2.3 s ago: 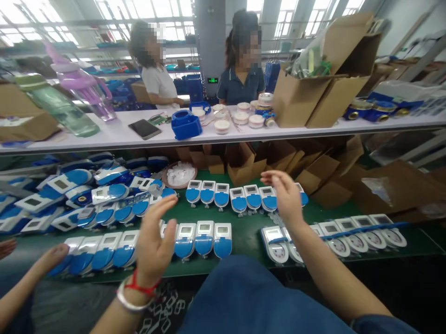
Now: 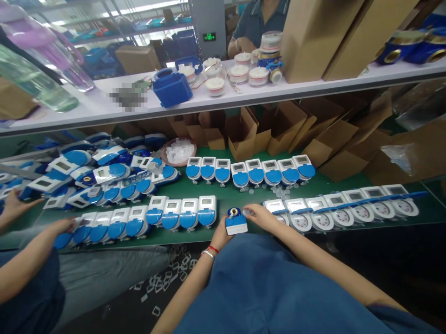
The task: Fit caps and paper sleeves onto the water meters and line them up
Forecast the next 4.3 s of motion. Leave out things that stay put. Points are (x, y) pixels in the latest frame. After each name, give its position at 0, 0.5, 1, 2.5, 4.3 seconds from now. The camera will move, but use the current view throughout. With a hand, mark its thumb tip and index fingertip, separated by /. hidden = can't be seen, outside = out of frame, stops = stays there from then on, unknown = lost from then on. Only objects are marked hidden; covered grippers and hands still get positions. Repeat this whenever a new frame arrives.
blue and white water meter: (236, 222) (240, 221) (244, 220) (236, 213) (246, 213)
left hand: (235, 233)/(230, 216) (236, 232)/(234, 216) (240, 232)/(239, 214) (230, 221)/(224, 208) unknown
right hand: (248, 217)/(243, 211) (240, 212)/(240, 211) (244, 210)/(245, 210) (240, 217)/(242, 206) (250, 204)/(249, 201)

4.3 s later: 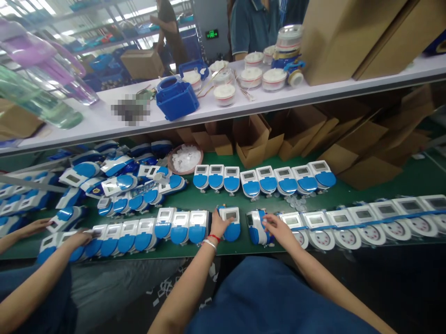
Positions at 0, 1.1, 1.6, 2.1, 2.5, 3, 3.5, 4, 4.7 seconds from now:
right hand: (265, 223)/(263, 218) (239, 236)/(241, 230) unknown

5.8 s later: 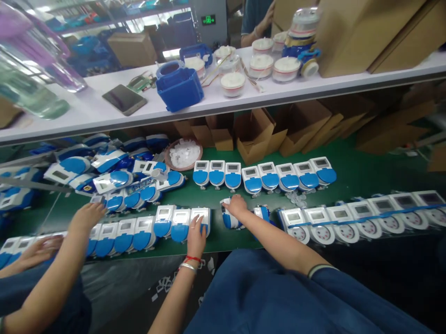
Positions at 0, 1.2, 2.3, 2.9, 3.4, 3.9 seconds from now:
blue and white water meter: (200, 222) (214, 233) (222, 247) (224, 244) (222, 243) (212, 232)
small translucent plastic cap: hidden (246, 213) hidden hidden (214, 234) (204, 222)
left hand: (206, 226)/(205, 216) (215, 246)/(204, 228) unknown
right hand: (224, 204)/(235, 199) (247, 214)/(245, 212) (217, 240)/(213, 237) (216, 236)/(222, 233) (215, 236)/(217, 231) (215, 245)/(209, 224)

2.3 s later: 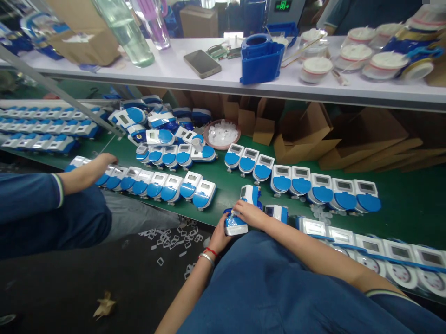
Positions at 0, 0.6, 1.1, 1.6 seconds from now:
blue and white water meter: (236, 224) (236, 222) (235, 221) (228, 207)
small translucent plastic cap: hidden hidden (234, 209) (227, 196)
right hand: (237, 214)/(233, 211) (236, 211)/(241, 211) (235, 210)/(237, 208) (233, 218)/(231, 199)

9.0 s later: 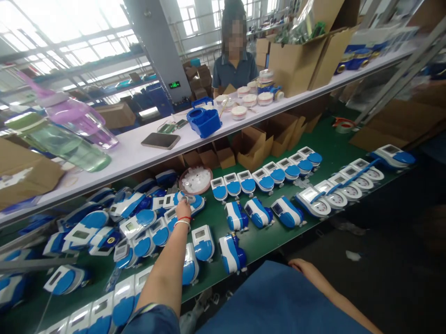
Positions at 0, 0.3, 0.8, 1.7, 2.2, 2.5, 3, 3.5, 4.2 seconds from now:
roll of white paper labels: (183, 198) (237, 213) (291, 246) (365, 256) (350, 267) (329, 260) (304, 250) (305, 249) (319, 261)
left hand: (192, 202)/(192, 201) (237, 228)/(237, 221) (312, 267)/(301, 251) (420, 280)/(399, 265) (401, 291)/(386, 277) (373, 277)/(362, 266) (338, 257)/(328, 248) (334, 250)/(319, 244) (350, 259)/(334, 254)
right hand: (292, 266)/(287, 268) (281, 241)/(274, 237) (319, 251)/(311, 250) (440, 274)/(421, 259) (403, 281)/(393, 275) (371, 267)/(361, 264) (335, 250)/(329, 252) (297, 193)/(297, 195) (295, 198)/(295, 199)

